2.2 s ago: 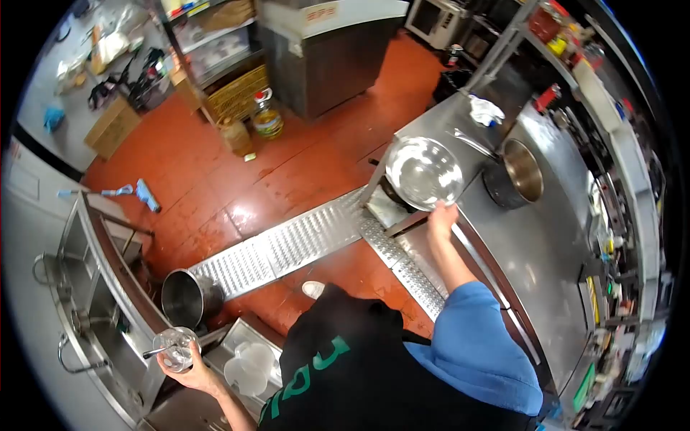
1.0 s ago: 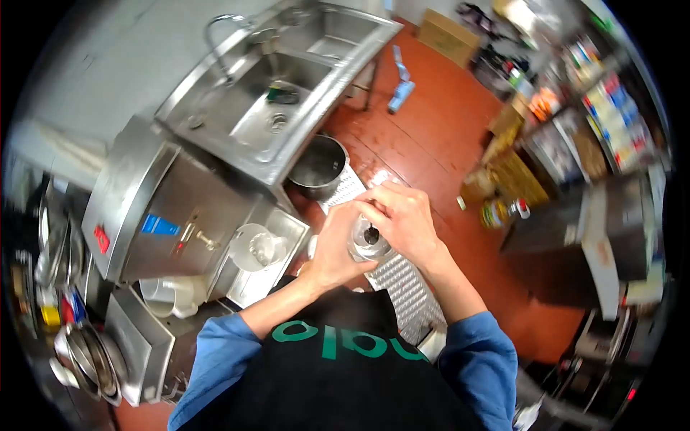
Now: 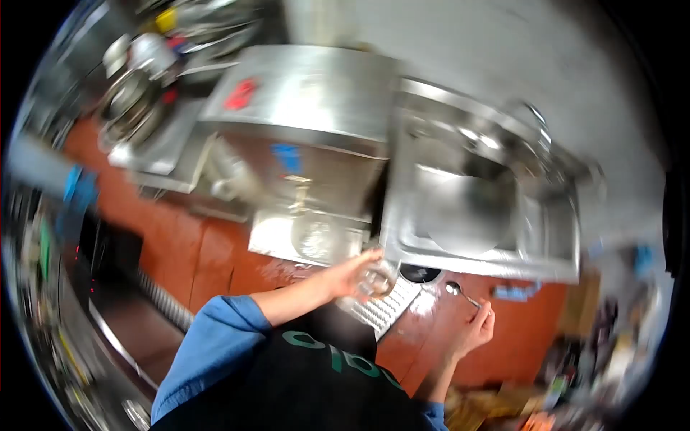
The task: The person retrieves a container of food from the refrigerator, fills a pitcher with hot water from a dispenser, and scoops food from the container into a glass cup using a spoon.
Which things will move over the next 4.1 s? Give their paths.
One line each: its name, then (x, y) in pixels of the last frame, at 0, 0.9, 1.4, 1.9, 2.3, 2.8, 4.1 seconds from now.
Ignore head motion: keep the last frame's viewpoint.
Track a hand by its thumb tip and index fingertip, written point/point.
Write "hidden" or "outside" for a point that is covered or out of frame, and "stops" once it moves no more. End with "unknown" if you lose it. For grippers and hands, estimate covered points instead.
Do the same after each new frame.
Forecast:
shiny steel bowl: (137, 415) (137, 415) (144, 420) (88, 333) (72, 256) (58, 223) (45, 268)
clear glass cup: (376, 278) (150, 358) (166, 260) (157, 214) hidden hidden (44, 185)
metal spoon: (465, 295) (136, 354) hidden hidden hidden hidden hidden
left hand: (383, 251)/(390, 268) (149, 373)/(121, 360) (154, 425)/(160, 422) (95, 348)/(97, 350) (76, 271)/(77, 271) (59, 233)/(59, 233) (43, 181)/(40, 187)
right hand: (486, 307)/(475, 306) (140, 353)/(142, 347) (159, 264)/(155, 251) (149, 213)/(154, 210) (123, 182)/(128, 176) (111, 158)/(115, 158) (43, 184)/(43, 184)

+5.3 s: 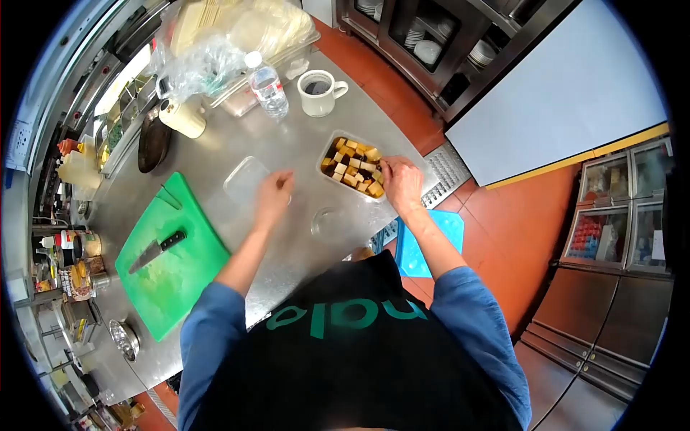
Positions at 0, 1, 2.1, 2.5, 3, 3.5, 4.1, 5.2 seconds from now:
metal spoon: hidden hidden hidden (313, 178) (297, 247) (310, 251) (321, 240) (306, 245)
clear plastic container of food cubes: (355, 166) (354, 171) (333, 164) (287, 203) (273, 246) (282, 244) stops
left hand: (292, 182)/(291, 172) (323, 173)/(325, 154) (300, 182)/(299, 153) (247, 240)/(247, 198) (238, 285)/(235, 246) (245, 281)/(242, 243) (247, 276)/(243, 239) (247, 277)/(243, 237)
right hand: (384, 165)/(385, 162) (363, 177)/(360, 174) (375, 146)/(373, 146) (325, 176)/(322, 171) (309, 251)/(307, 244) (326, 263)/(321, 256) (342, 252)/(338, 246) (329, 257)/(325, 250)

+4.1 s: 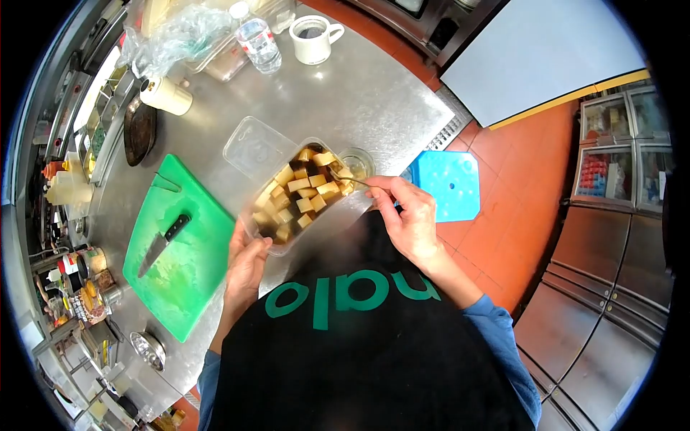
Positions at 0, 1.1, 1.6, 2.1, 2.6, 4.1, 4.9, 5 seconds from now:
metal spoon: (351, 180) (336, 187) (346, 183) (358, 183) (349, 189) (356, 182) stops
right hand: (378, 190)/(373, 182) (365, 197)/(359, 190) (356, 201)/(352, 192) (381, 201)/(377, 193) (367, 204)/(361, 194) (372, 198)/(370, 190) (368, 190)/(364, 182) (375, 189)/(370, 181)

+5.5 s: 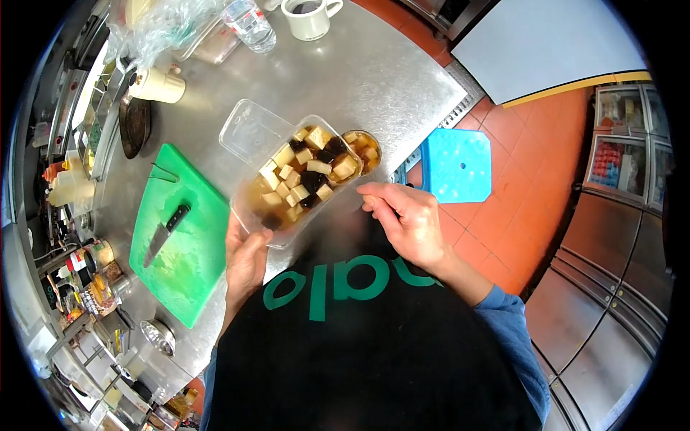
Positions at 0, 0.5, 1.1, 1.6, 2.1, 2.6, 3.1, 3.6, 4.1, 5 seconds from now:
metal spoon: (358, 170) (364, 169) (357, 170) (373, 161) (388, 149) (420, 139) (383, 156) (370, 168) stops
clear plastic container of food cubes: (296, 178) (295, 176) (295, 176) (293, 175) (289, 171) (299, 98) (321, 79) stops
clear plastic lid: (254, 131) (254, 131) (254, 131) (254, 131) (254, 131) (254, 131) (254, 131) (253, 136) (215, 134) (321, 61)
right hand: (372, 201)/(365, 191) (393, 183)/(387, 174) (374, 179)/(368, 169) (406, 176)/(399, 166) (419, 167)/(414, 155) (457, 166)/(451, 154) (415, 166)/(409, 156) (390, 153)/(396, 136) (305, 120)/(303, 107) (366, 103)/(352, 69)

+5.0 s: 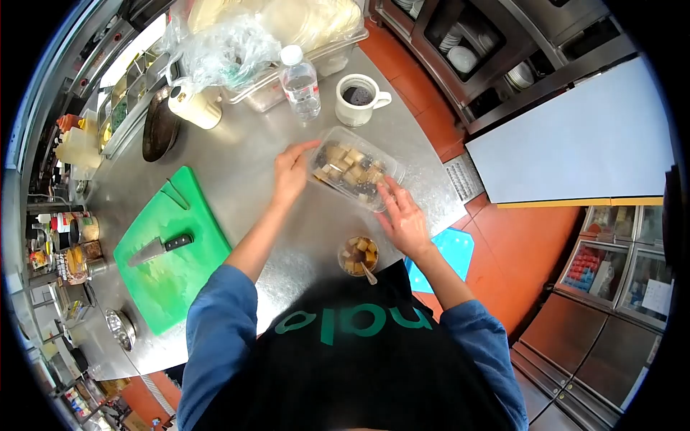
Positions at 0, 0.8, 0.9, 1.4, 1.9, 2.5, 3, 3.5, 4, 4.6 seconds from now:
clear glass cup: (358, 255) (358, 255) (358, 255) (358, 255) (358, 255) (358, 255) (360, 251) (352, 300) outside outside
metal spoon: (368, 273) (368, 273) (368, 273) (368, 273) (368, 273) (368, 273) (380, 287) (397, 307) (526, 359) (504, 351)
clear plastic container of food cubes: (354, 170) (354, 170) (354, 170) (354, 170) (354, 170) (265, 161) (257, 172) stops
clear plastic lid: (357, 167) (352, 162) (352, 163) (352, 161) (352, 162) (263, 160) (257, 170) stops
left hand: (305, 153)/(316, 140) (314, 165)/(307, 154) (313, 166)/(307, 156) (312, 160)/(310, 143) (350, 161)/(339, 126) (263, 164)/(230, 141) (368, 273)/(348, 228) (356, 317)/(347, 269) outside outside
right hand: (380, 214)/(380, 184) (375, 207)/(387, 178) (375, 208)/(387, 178) (373, 206)/(384, 178) (356, 183)/(373, 147) (312, 180)/(307, 142) (364, 276)/(364, 264) (410, 306)/(401, 305) (560, 386)/(542, 384) (545, 366)/(530, 369)

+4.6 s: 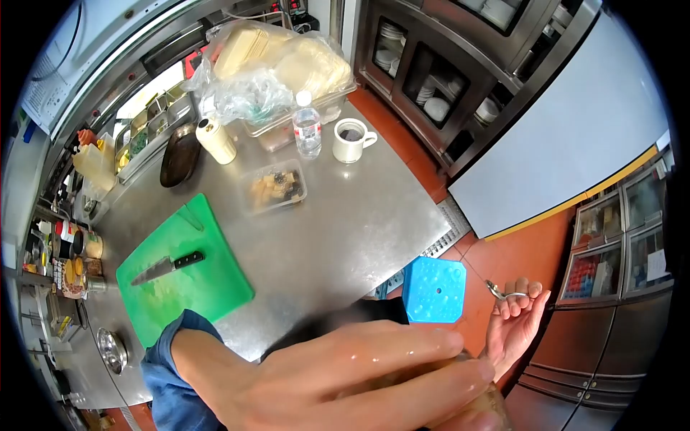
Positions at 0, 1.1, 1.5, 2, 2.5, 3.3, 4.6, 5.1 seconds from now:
clear glass cup: (458, 404) (363, 402) (381, 401) (398, 398) (418, 401) (439, 401) (443, 394) (430, 404)
metal spoon: (506, 294) (481, 287) (490, 293) (487, 295) (483, 293) (483, 298) (480, 303) (476, 299)
left hand: (474, 396)/(462, 402) (377, 418)/(392, 359) (399, 408)/(397, 356) (417, 394)/(397, 358) (454, 381)/(411, 361) (491, 375)/(441, 385) (473, 383)/(436, 379) (481, 405)/(472, 408)
right hand: (549, 291)/(535, 296) (532, 281)/(510, 287) (532, 287)/(513, 292) (528, 290)/(511, 294) (524, 288)/(506, 293) (520, 296)/(504, 300) (518, 301)/(503, 305) (515, 297)/(499, 300)

